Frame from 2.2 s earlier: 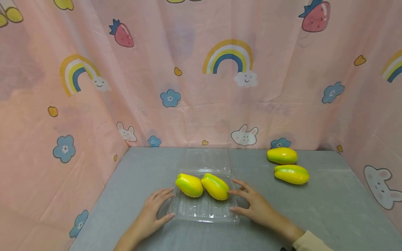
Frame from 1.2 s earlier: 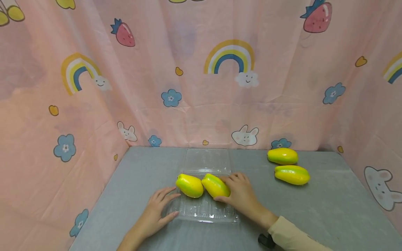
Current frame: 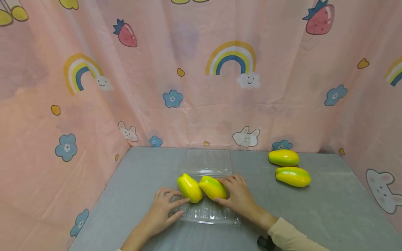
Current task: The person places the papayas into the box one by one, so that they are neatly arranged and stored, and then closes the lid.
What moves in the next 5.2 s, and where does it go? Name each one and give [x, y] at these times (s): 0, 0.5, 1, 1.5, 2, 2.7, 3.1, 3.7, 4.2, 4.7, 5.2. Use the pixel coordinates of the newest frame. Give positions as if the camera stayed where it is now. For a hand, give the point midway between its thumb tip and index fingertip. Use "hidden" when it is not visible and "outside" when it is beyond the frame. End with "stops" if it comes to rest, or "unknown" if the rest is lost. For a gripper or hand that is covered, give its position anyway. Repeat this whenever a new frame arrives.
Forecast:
left hand: [193, 205] [192, 190] [195, 188] [196, 189] [196, 191] [195, 185] [195, 181] stops

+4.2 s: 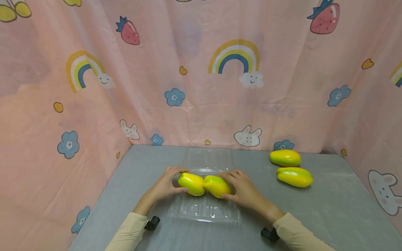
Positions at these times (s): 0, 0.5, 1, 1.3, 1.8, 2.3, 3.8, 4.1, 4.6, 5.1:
left hand: [195, 180] [195, 180] [195, 180] [195, 180] [195, 180] [195, 180] [179, 191] [179, 198] [181, 203] [181, 205]
right hand: [224, 184] [225, 184] [224, 184] [225, 184] [225, 184] [225, 185] [245, 181] [261, 179] [289, 175] [300, 173]

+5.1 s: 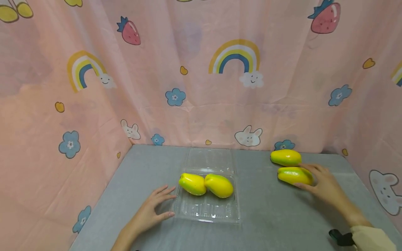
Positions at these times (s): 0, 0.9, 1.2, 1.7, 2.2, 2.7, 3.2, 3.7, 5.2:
yellow-green papaya: [295, 176] [295, 176] [295, 176] [296, 177] [292, 176] [283, 176] [274, 177] [267, 177] [238, 184]
right hand: [301, 173] [302, 174] [302, 175] [301, 175] [298, 175] [290, 175] [280, 175] [274, 175] [246, 183]

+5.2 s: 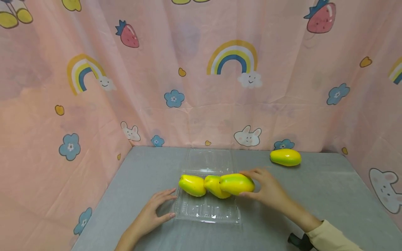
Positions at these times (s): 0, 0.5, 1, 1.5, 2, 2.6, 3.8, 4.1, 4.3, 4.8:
yellow-green papaya: [237, 184] [222, 199] [210, 207] [200, 205] [196, 206] [198, 207] [194, 207] stops
left hand: [183, 205] [182, 205] [183, 205] [183, 205] [183, 205] [182, 205] [183, 195] [185, 191] [188, 191] [191, 193]
right hand: [245, 183] [230, 196] [218, 205] [209, 202] [206, 203] [209, 205] [222, 190] [227, 184] stops

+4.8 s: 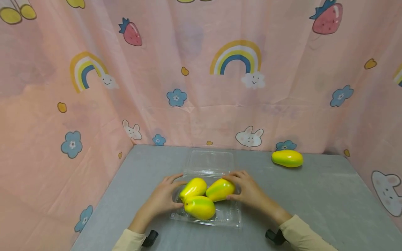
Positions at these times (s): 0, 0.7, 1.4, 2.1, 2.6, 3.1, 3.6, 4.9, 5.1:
left hand: [192, 193] [191, 190] [191, 182] [192, 178] stops

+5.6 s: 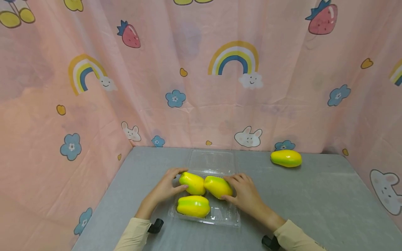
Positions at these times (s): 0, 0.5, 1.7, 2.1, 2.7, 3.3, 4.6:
left hand: [194, 178] [194, 178] [191, 179] [188, 195] [190, 202] [191, 204] [190, 198]
right hand: [227, 187] [227, 187] [228, 186] [235, 192] [238, 204] stops

